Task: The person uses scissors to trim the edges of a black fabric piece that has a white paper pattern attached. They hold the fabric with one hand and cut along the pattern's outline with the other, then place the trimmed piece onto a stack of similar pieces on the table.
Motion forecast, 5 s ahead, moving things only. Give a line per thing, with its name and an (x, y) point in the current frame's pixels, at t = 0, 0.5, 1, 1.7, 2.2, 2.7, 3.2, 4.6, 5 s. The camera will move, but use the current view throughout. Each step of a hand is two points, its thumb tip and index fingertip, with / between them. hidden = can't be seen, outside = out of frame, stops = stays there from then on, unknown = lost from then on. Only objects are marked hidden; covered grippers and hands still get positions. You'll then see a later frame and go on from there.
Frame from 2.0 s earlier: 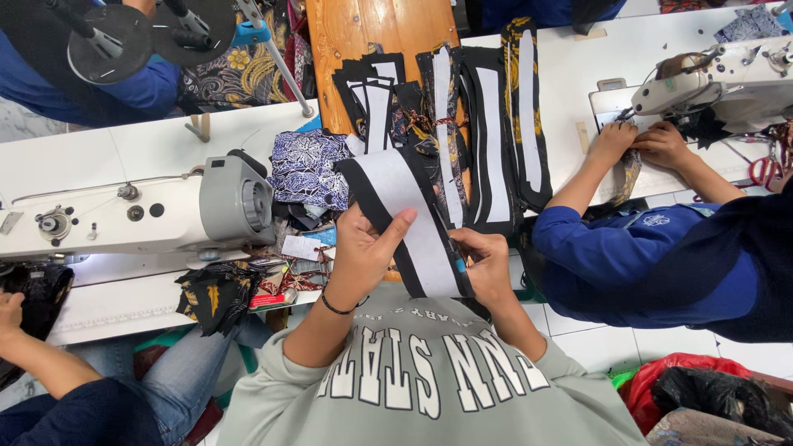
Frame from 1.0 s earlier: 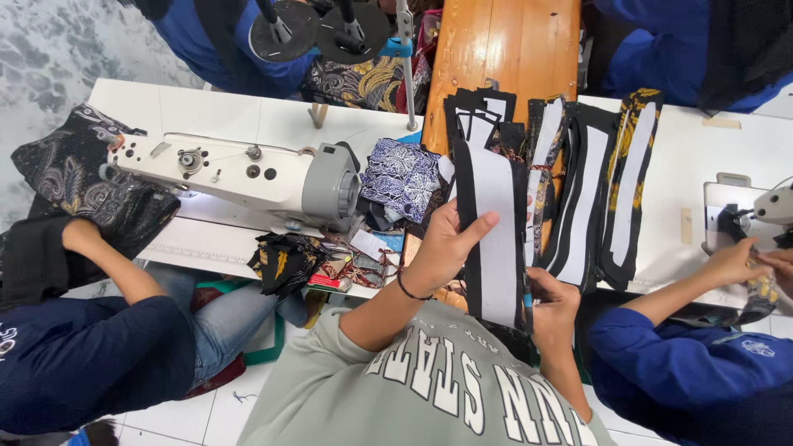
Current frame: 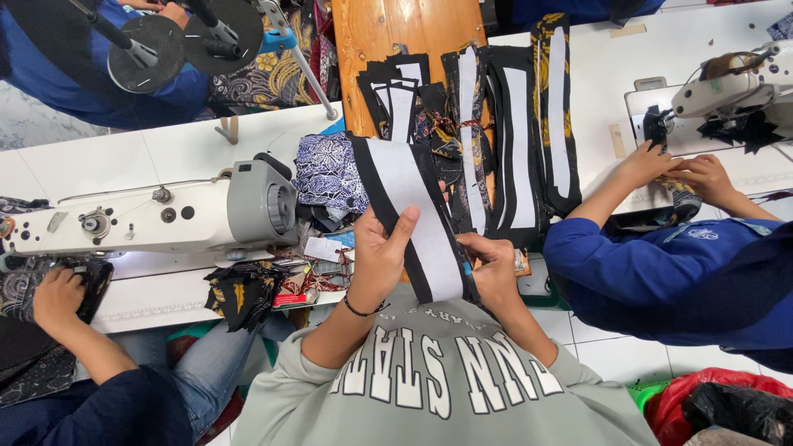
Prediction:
black fabric piece with white pattern: (421, 223) (422, 222) (415, 204) (413, 220) (415, 224) (417, 223) (416, 216) (422, 228) (424, 226)
left hand: (416, 210)/(422, 192) (420, 209)/(426, 191) (410, 184)/(420, 161) (405, 193)/(411, 169) (408, 195)/(409, 167) (407, 194)/(413, 167) (408, 193)/(414, 175) (415, 200)/(422, 176) (420, 205)/(424, 184)

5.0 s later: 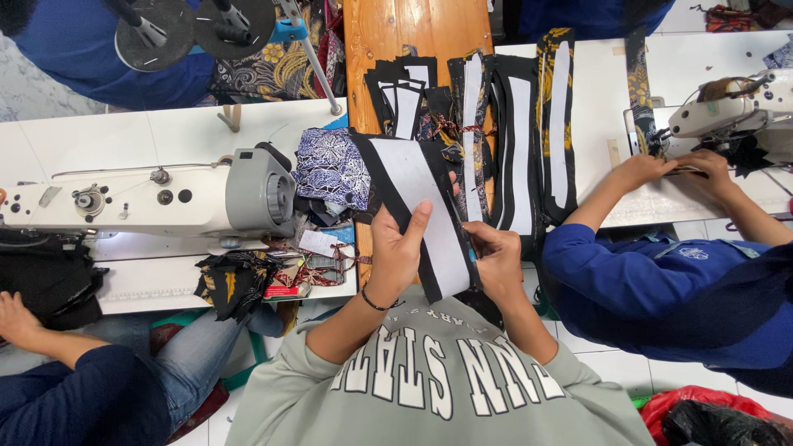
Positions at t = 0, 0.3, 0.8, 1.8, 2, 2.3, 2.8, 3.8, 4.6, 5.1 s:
scissors with blue and black handles: (470, 250) (467, 251) (466, 257) (470, 269) (471, 269) (470, 271) (465, 268) (463, 260) stops
left hand: (428, 203)/(433, 183) (426, 203)/(435, 180) (418, 194)/(433, 174) (414, 201)/(414, 182) (435, 219)/(421, 190) (436, 223)/(416, 188) (439, 227)/(422, 192) (441, 230)/(425, 198) stops
right hand: (452, 249)/(455, 231) (450, 247)/(452, 230) (449, 252)/(452, 237) (453, 268)/(451, 254) (451, 271)/(450, 256) (450, 274)/(449, 257) (442, 270)/(443, 255) (439, 260)/(446, 254) stops

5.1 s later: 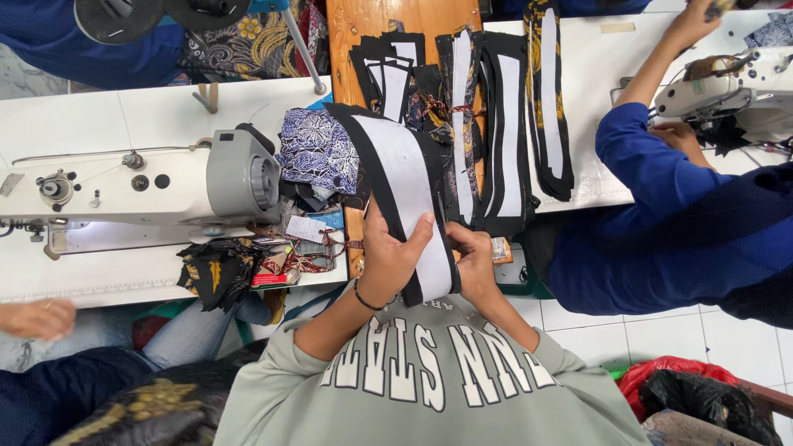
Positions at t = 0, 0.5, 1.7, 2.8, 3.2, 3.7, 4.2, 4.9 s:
black fabric piece with white pattern: (414, 208) (414, 208) (413, 209) (424, 214) (425, 208) (421, 208) (426, 213) (430, 222)
left hand: (429, 216)/(409, 184) (428, 217)/(407, 187) (431, 221)/(412, 192) (396, 179)/(424, 173) (413, 179)/(424, 164) (409, 186)/(418, 171) (412, 196)/(423, 184) (417, 202)/(428, 194)
right hand: (428, 253)/(434, 246) (426, 250)/(430, 244) (429, 241)/(433, 232) (430, 247)/(435, 235) (431, 248)/(439, 239) (431, 246)/(435, 233) (431, 244)/(436, 229) (431, 238)/(435, 226)

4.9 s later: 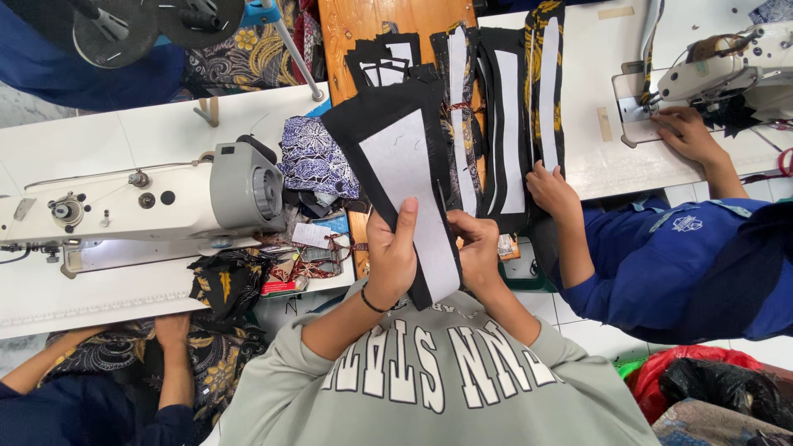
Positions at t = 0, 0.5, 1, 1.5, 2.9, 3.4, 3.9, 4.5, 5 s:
black fabric piece with white pattern: (425, 223) (429, 225) (426, 228) (427, 230) (436, 239) (437, 238) (442, 239) (443, 241) (440, 247)
scissors with blue and black handles: (451, 233) (455, 226) (451, 230) (452, 233) (455, 215) (458, 219) (459, 215) (458, 212) (458, 220)
left hand: (410, 204)/(421, 194) (416, 207)/(431, 205) (395, 178)/(400, 157) (398, 187)/(405, 171) (410, 194)/(423, 186) (412, 195)/(424, 189) (415, 198)/(427, 194) (417, 199)/(430, 195) (408, 183)/(407, 164)
right hand: (428, 238)/(433, 225) (433, 231)/(436, 218) (424, 237)/(428, 225) (428, 237)/(430, 229) (431, 225)/(438, 215) (434, 223)/(442, 215) (434, 219)/(442, 209) (434, 215)/(443, 201) (436, 219)/(438, 217)

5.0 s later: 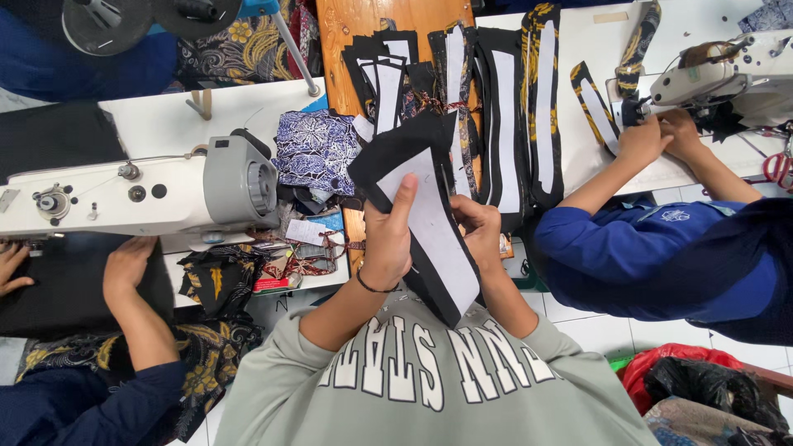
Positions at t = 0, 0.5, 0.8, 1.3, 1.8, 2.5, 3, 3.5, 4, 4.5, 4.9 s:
scissors with blue and black handles: (457, 221) (466, 247) (461, 241) (460, 238) (460, 238) (459, 230) (458, 223) stops
left hand: (410, 182)/(408, 163) (400, 183)/(398, 162) (401, 186)/(397, 167) (402, 187)/(400, 168) (402, 189)/(404, 172) (404, 191)/(406, 174) (407, 192)/(408, 175) (411, 193)/(410, 176) (409, 193)/(407, 174) (414, 194)/(418, 180) (411, 196)/(417, 182)
right hand: (435, 219)/(438, 217) (440, 255)/(443, 235) (436, 249)/(442, 231) (434, 243)/(437, 229) (436, 238)/(437, 229) (435, 233)/(439, 221) stops

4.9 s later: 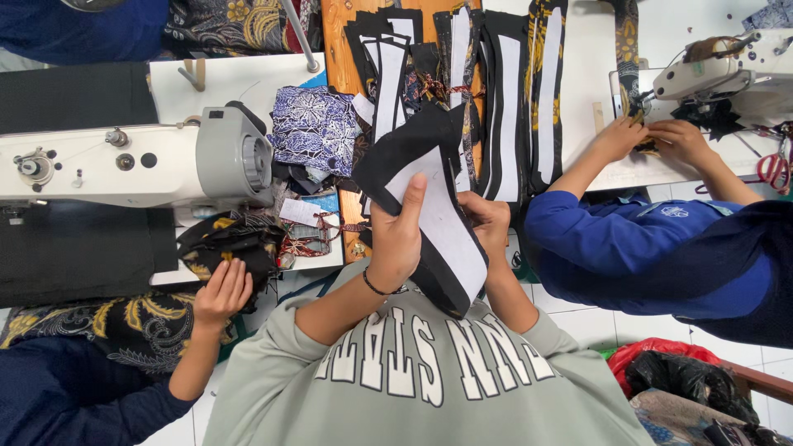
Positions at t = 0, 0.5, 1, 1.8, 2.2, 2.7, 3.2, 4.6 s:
black fabric piece with white pattern: (449, 240) (453, 246) (453, 247) (456, 251) (456, 253) (458, 251) (444, 240) (422, 199)
scissors with blue and black handles: (463, 212) (464, 206) (466, 201) (466, 197) (467, 194) (466, 187) (475, 193) (494, 220)
left hand: (417, 182)/(423, 167) (425, 185)/(429, 173) (429, 185)/(435, 180) (432, 189)/(439, 184) (436, 191)/(441, 185) (436, 192)/(441, 186) (417, 174)/(424, 157) (430, 175)/(434, 165)
right hand: (437, 215)/(441, 204) (437, 214)/(445, 201) (437, 209)/(449, 200) (439, 202)/(449, 193) (440, 200)/(450, 187) (440, 195)/(452, 181) (450, 185)/(454, 175) (469, 237)/(462, 213)

